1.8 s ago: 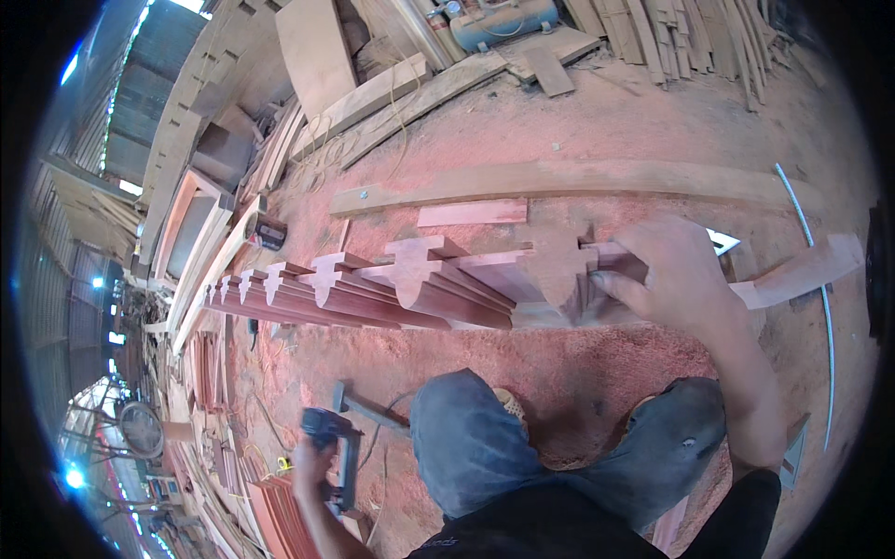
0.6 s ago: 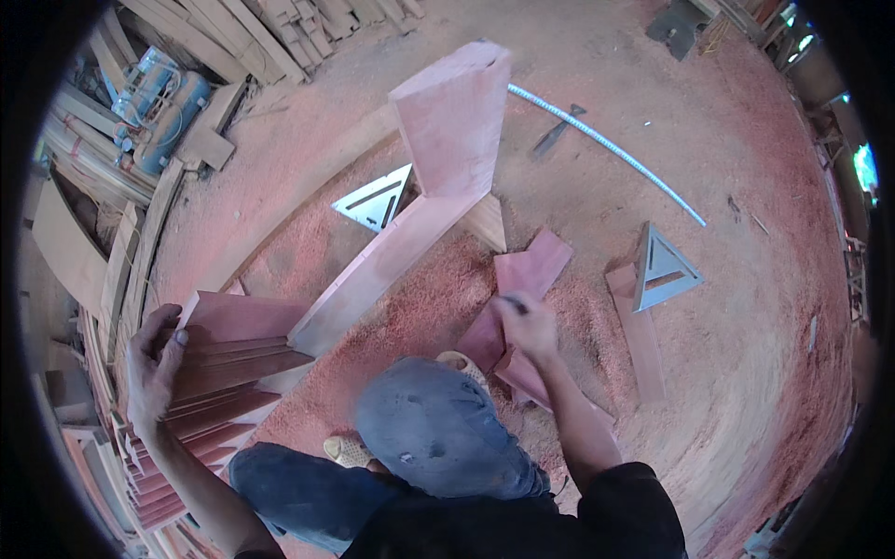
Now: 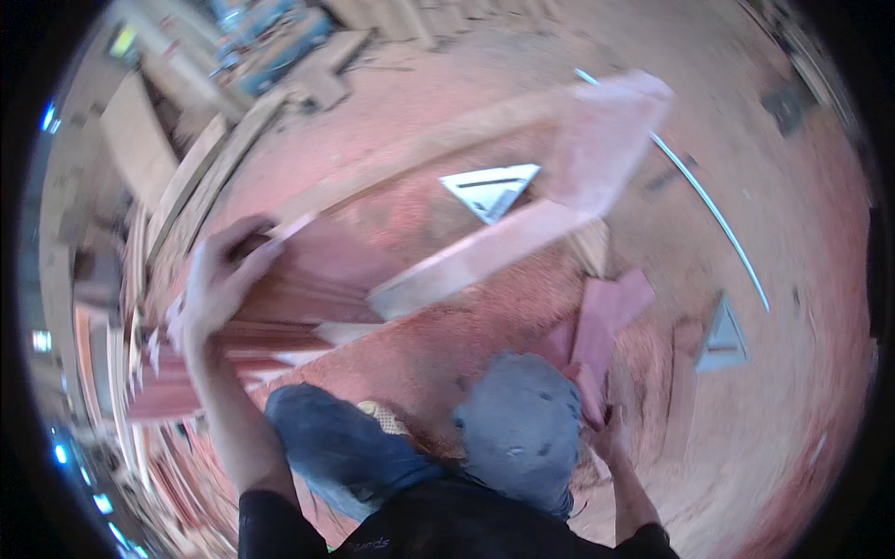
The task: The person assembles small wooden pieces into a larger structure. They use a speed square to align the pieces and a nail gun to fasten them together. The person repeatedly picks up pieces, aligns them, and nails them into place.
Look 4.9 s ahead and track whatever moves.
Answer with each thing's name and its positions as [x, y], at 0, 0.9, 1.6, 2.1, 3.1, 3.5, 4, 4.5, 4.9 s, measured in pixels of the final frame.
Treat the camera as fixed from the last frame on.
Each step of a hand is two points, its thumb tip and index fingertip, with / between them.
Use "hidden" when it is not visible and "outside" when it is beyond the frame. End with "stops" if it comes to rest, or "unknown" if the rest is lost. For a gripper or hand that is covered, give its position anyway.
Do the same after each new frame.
grooved moulded wooden post: [590, 394] [339, 190] [386, 223] [408, 229] [361, 227] [354, 225] [315, 241] [278, 248] [354, 226]
left hand: [270, 250]/[267, 229] [297, 251]/[289, 231] [297, 250]/[291, 231] [296, 244]/[285, 248] [323, 260]/[313, 209] [326, 258]/[310, 209] [327, 250]/[317, 203] [331, 248]/[323, 201] [329, 248]/[318, 194]
right hand: [576, 423]/[603, 400] [390, 226]/[425, 153] [422, 259]/[443, 187] [440, 264]/[447, 205] [432, 267]/[413, 234] [432, 267]/[413, 238] [403, 263]/[397, 156] [481, 209]/[473, 171] [432, 286]/[422, 224]

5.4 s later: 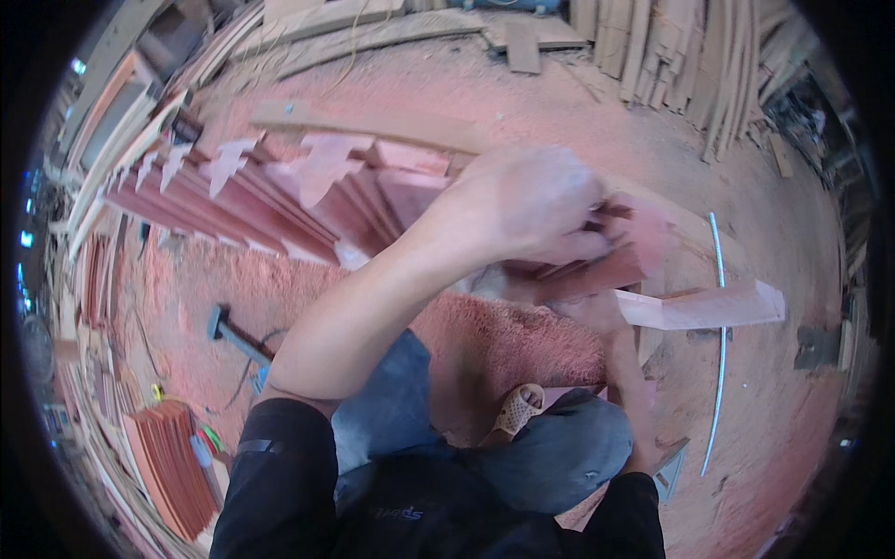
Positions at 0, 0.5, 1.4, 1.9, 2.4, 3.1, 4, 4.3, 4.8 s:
grooved moulded wooden post: [615, 259] [672, 259] [619, 263] [556, 235] [581, 308] [607, 237] [623, 254] [615, 255] [632, 254]
left hand: [597, 243]/[567, 217] [610, 231]/[599, 223] [598, 242]/[564, 214] [555, 244]/[542, 208] [553, 267]/[551, 229] [572, 232]/[550, 210] [579, 266]/[550, 244] [577, 257]/[570, 240] [585, 230]/[579, 223]
right hand: [549, 305]/[555, 269] [557, 307]/[571, 264] [551, 293]/[572, 246] [535, 306]/[560, 281] [546, 330]/[546, 295] [667, 213]/[666, 204] [611, 272]/[641, 205] [603, 273]/[624, 214] [634, 284]/[666, 226]

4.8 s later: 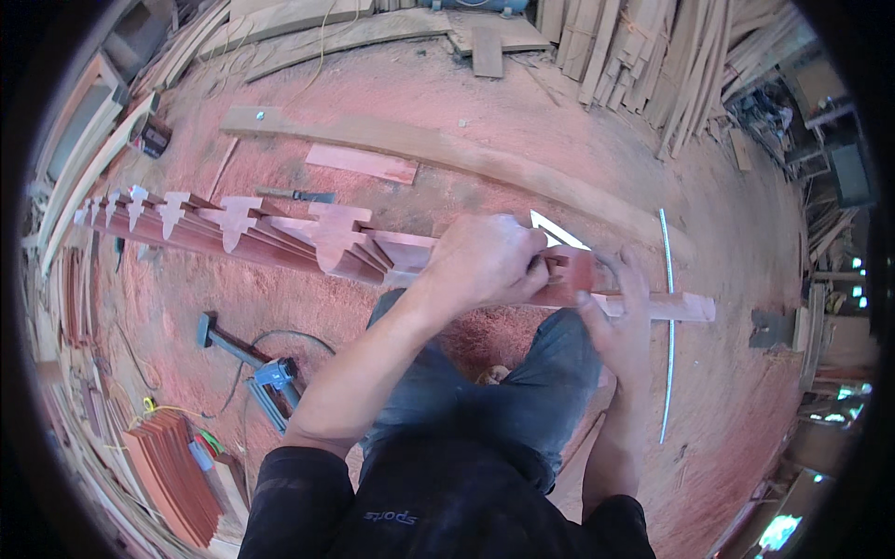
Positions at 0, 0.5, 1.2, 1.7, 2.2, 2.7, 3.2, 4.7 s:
grooved moulded wooden post: [571, 274] [533, 285] [537, 286] [550, 290] [547, 292] [544, 293] [546, 294] [532, 279]
left hand: [533, 258]/[530, 250] [536, 215]/[537, 192] [318, 372]/[291, 363] [300, 358]/[277, 357] [418, 320]/[413, 312] [504, 295]/[486, 303] [498, 300]/[483, 302] [259, 384]/[252, 387]
right hand: [573, 295]/[601, 250] [544, 272]/[537, 234] [563, 274]/[548, 244] [533, 273]/[530, 248] [522, 270]/[519, 249] [536, 268]/[531, 247] [531, 268]/[528, 251] [547, 286]/[549, 271]

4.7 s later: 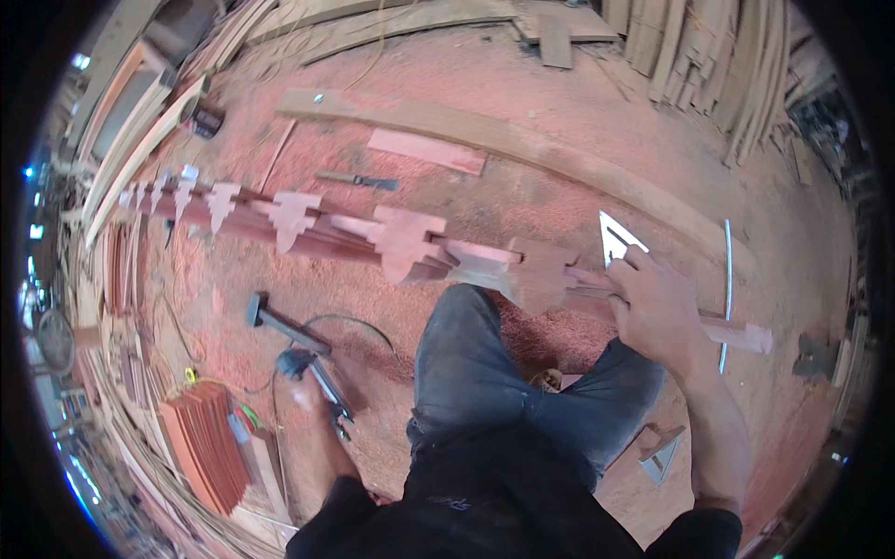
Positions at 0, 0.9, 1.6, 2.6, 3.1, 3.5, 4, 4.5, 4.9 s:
blue pneumatic nail gun: [313, 382] [557, 141] [544, 199] [573, 125] [345, 81] [306, 347] [361, 375] [398, 408] [398, 408]
grooved moulded wooden post: [604, 291] [614, 284] [610, 283] [613, 274] [616, 298] [632, 313] [631, 305] [656, 294] [652, 293]
left hand: [307, 363]/[300, 364] [599, 161]/[567, 164] [577, 208]/[552, 211] [554, 144]/[549, 124] [277, 135]/[288, 92] [306, 354]/[293, 337] [375, 382]/[354, 360] [627, 296]/[646, 237] [594, 306]/[618, 252]
right hand: [618, 299]/[622, 283] [607, 338]/[608, 328] [606, 323]/[605, 303] [607, 321]/[613, 315] [620, 290]/[617, 266] [642, 225]/[627, 236] [657, 209]/[630, 239] [684, 211]/[640, 237] [624, 263]/[636, 244]

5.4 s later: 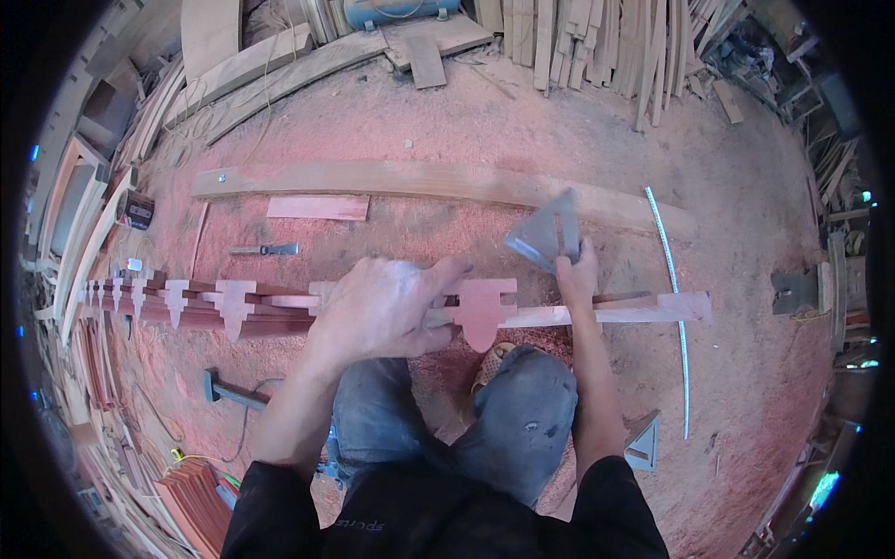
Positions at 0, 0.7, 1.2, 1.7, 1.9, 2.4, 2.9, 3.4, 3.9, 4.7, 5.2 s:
shiny metal speed square: [550, 235] [524, 296] [510, 291] [523, 294] [523, 292] [522, 294] [522, 296] [519, 298] [520, 295] [542, 272] [532, 299]
left hand: [438, 327]/[449, 266] [436, 319]/[449, 252] [413, 307]/[400, 290] [423, 312]/[410, 295] [420, 313]/[408, 298] [422, 313]/[406, 301] [424, 313]/[406, 300] [425, 311]/[413, 296] [424, 307]/[409, 296] [442, 305]/[428, 296] [432, 307]/[418, 296]
right hand: [562, 256]/[564, 243] [529, 314]/[534, 294] [519, 306]/[536, 297] [526, 306]/[539, 297] [526, 306]/[541, 298] [524, 306]/[539, 297] [524, 305]/[536, 296] [521, 307]/[535, 298] [523, 307]/[538, 298] [535, 298]/[539, 285] [530, 308]/[548, 299]

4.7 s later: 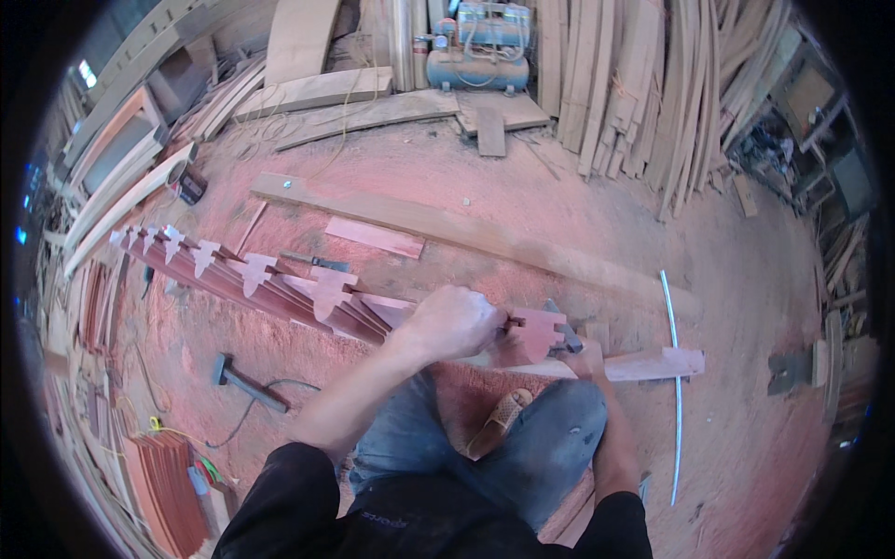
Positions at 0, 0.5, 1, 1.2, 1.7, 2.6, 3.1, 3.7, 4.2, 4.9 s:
blue pneumatic nail gun: [319, 453] [319, 453] [319, 453] [319, 453] [319, 453] [319, 453] [319, 453] [326, 442] [292, 448] [423, 202]
grooved moulded wooden post: [533, 337] [533, 337] [533, 337] [533, 337] [533, 337] [533, 337] [525, 343] [506, 358] [507, 347] [514, 340]
shiny metal speed square: [564, 333] [552, 354] [541, 350] [536, 351] [540, 351] [532, 291] stops
left hand: [497, 331]/[485, 323] [488, 332]/[477, 322] [482, 332]/[471, 321] [487, 330]/[475, 321] [481, 332]/[469, 322] [505, 332]/[490, 328] [516, 332]/[511, 322] [334, 443]/[315, 430] [293, 448]/[276, 437] [447, 194]/[426, 194]
right hand: [555, 354]/[559, 343] [549, 360]/[565, 356] [565, 357]/[561, 350] [559, 357]/[557, 351] [557, 356]/[557, 352] [583, 311]/[587, 279] [532, 338]/[526, 311] [556, 331]/[544, 306] [535, 349]/[526, 323] [515, 390]/[512, 370]

